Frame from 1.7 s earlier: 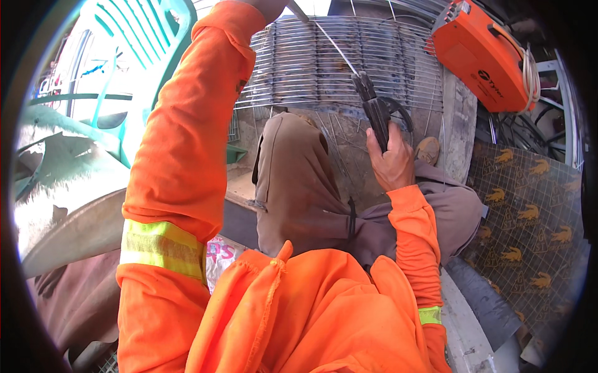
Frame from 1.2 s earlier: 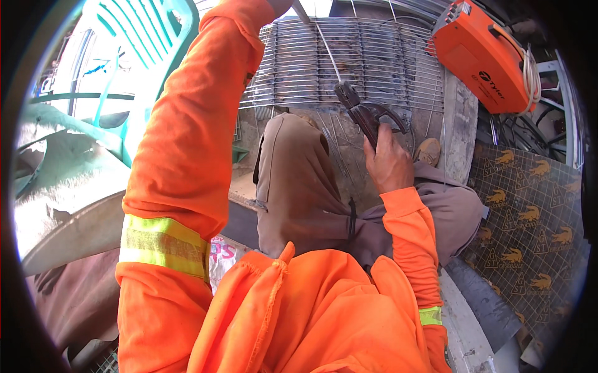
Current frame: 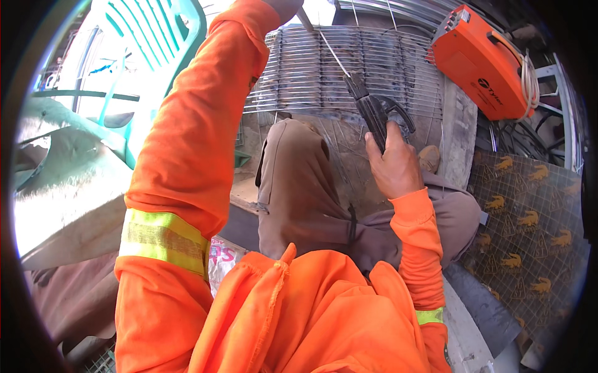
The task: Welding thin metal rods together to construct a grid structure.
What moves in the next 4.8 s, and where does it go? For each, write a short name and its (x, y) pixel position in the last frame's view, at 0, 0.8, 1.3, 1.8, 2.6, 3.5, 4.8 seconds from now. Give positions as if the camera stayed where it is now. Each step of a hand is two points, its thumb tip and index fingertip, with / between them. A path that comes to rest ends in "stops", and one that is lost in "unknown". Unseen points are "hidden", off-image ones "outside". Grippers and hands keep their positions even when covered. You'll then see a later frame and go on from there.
black electrode holder with welding rod: (368, 108) (355, 118) (381, 111) (368, 115) (369, 114) (368, 111) (523, 190)
T-shaped steel hammer: (303, 16) (308, 17) (310, 17) (301, 17) (300, 18) (301, 17) (307, 57)
left hand: outside outside outside outside outside outside (297, 90)/(288, 76)
right hand: (371, 136)/(384, 132) (359, 147)/(375, 135) (371, 136)/(383, 132) (364, 139)/(376, 137) (365, 138)/(376, 134) (366, 136)/(377, 132) (504, 167)/(499, 166)

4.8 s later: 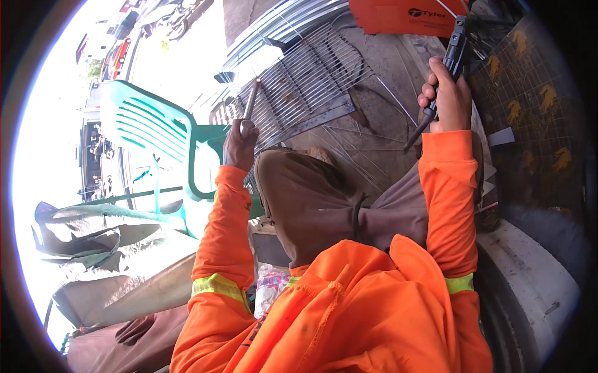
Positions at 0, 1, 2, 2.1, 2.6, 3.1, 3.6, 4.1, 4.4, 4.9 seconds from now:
black electrode holder with welding rod: (452, 58) (444, 110) outside outside outside outside outside stops
T-shaped steel hammer: (250, 106) (290, 114) (282, 115) (283, 115) (279, 113) (276, 113) (284, 101) (405, 113) (523, 121) (460, 111)
left hand: (257, 130)/(248, 125) (301, 160)/(292, 153) (294, 162)/(284, 161) (294, 162)/(284, 160) (289, 154)/(281, 157) (286, 153)/(280, 154) (305, 150)/(296, 142) (373, 211)/(368, 160) (282, 179)/(281, 180) (290, 168)/(285, 173)
right hand: (435, 60)/(433, 65) (438, 115)/(437, 117) outside outside outside outside (401, 106)/(399, 104) (425, 141)/(409, 122) (504, 140)/(504, 134) (444, 127)/(440, 120)

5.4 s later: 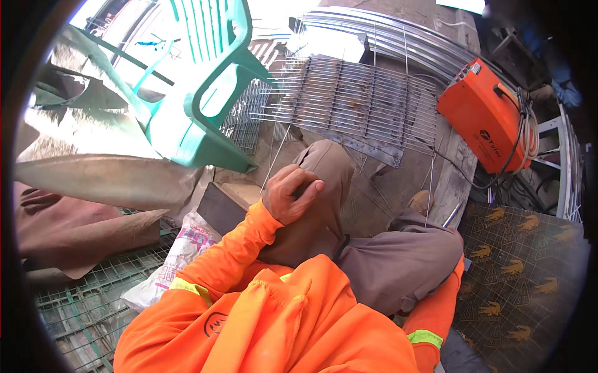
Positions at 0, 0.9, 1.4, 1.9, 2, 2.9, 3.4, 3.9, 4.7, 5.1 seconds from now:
welded metal rod grid: (350, 101) (353, 96) (349, 82) (348, 101) (343, 99) (348, 95) (355, 78) (358, 71) (345, 99) (348, 95)
left hand: (316, 184)/(311, 182) (259, 166)/(268, 175) (229, 119)/(241, 129) (238, 159)/(246, 167) (237, 160)/(245, 167) (237, 133)/(244, 136) (233, 138)/(236, 143) (238, 136)/(246, 144) (256, 148)/(262, 156) (256, 145)/(261, 154)
right hand: (449, 229)/(451, 222) (442, 202)/(435, 200) (464, 193)/(451, 179) (413, 226)/(407, 220) (408, 223)/(402, 219) (415, 193)/(405, 195) (426, 195)/(418, 192) (422, 200)/(416, 197) (403, 200)/(395, 202) (413, 185)/(406, 199)

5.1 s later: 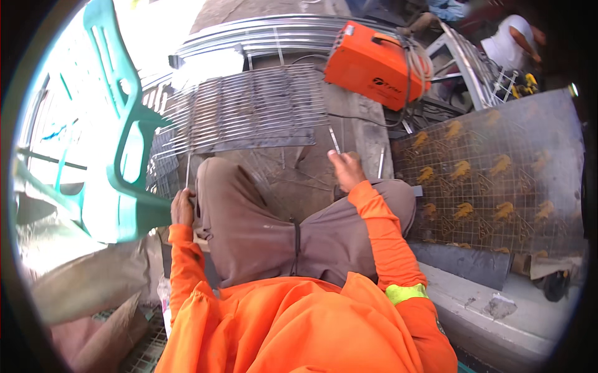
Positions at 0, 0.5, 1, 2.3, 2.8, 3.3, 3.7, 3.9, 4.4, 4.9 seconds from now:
welded metal rod grid: (241, 107) (225, 80) (240, 104) (227, 83) (238, 111) (239, 114) (239, 112) (239, 111) (229, 86) (235, 110)
left hand: (183, 191)/(191, 197) (162, 187)/(173, 196) (174, 194)/(185, 193) (160, 181)/(171, 192) (173, 192)/(179, 193) (181, 191)/(190, 194) (190, 187)/(191, 192) (191, 188)/(190, 196) (167, 186)/(175, 199) (180, 193)/(187, 197)
right hand: (331, 152)/(332, 167) (366, 146)/(356, 161) (342, 164)/(340, 180) (361, 149)/(349, 162) (338, 168)/(330, 181) (330, 173)/(328, 183) (328, 168)/(327, 177) (328, 165)/(327, 178) (350, 159)/(341, 175) (337, 172)/(332, 186)

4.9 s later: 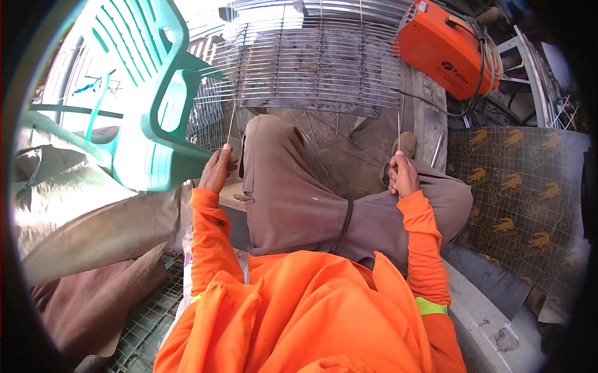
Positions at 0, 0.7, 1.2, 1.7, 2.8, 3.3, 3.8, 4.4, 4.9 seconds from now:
welded metal rod grid: (299, 63) (311, 63) (358, 56) (330, 53) (301, 19) outside outside outside outside
left hand: (226, 144)/(232, 149) (205, 148)/(213, 144) (132, 99)/(143, 113) (178, 135)/(182, 131) (209, 122)/(217, 137) (201, 108)/(212, 125) (248, 83)/(261, 99) (248, 74)/(257, 85) (252, 78)/(262, 96)
right hand: (399, 152)/(391, 165) (404, 152)/(391, 158) (450, 118)/(426, 126) (421, 141)/(408, 146) (415, 129)/(400, 145) (436, 116)/(422, 126) (452, 109)/(439, 111) (470, 120)/(458, 127) (495, 141)/(476, 147)

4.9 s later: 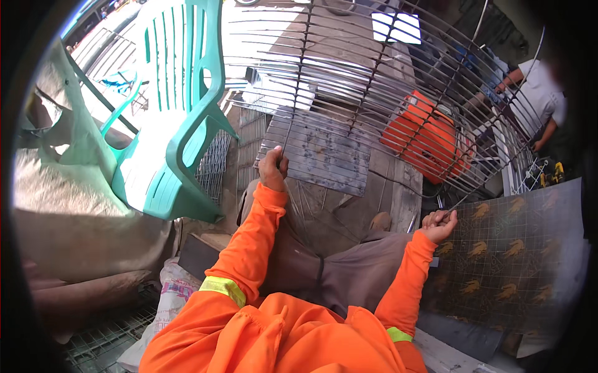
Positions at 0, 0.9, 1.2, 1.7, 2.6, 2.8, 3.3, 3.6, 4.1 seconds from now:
welded metal rod grid: (369, 84) (370, 84) (340, 100) (321, 131) (320, 126) (310, 143) (300, 150) (300, 152) (312, 142)
left hand: (274, 147)/(278, 164) (278, 154)/(278, 171) (261, 171)/(258, 177) (252, 173)/(243, 167) (232, 180)/(234, 178) (228, 187)/(225, 192) (230, 204)/(231, 210) (236, 220)/(240, 224) (259, 248)/(257, 251)
right hand: (459, 214)/(442, 220) (457, 209)/(439, 218) (427, 202)/(414, 215) (381, 203)/(375, 213) (396, 212)/(387, 208) (382, 221)/(373, 222) (363, 231)/(363, 237) (372, 227)/(369, 232) (397, 207)/(392, 209)

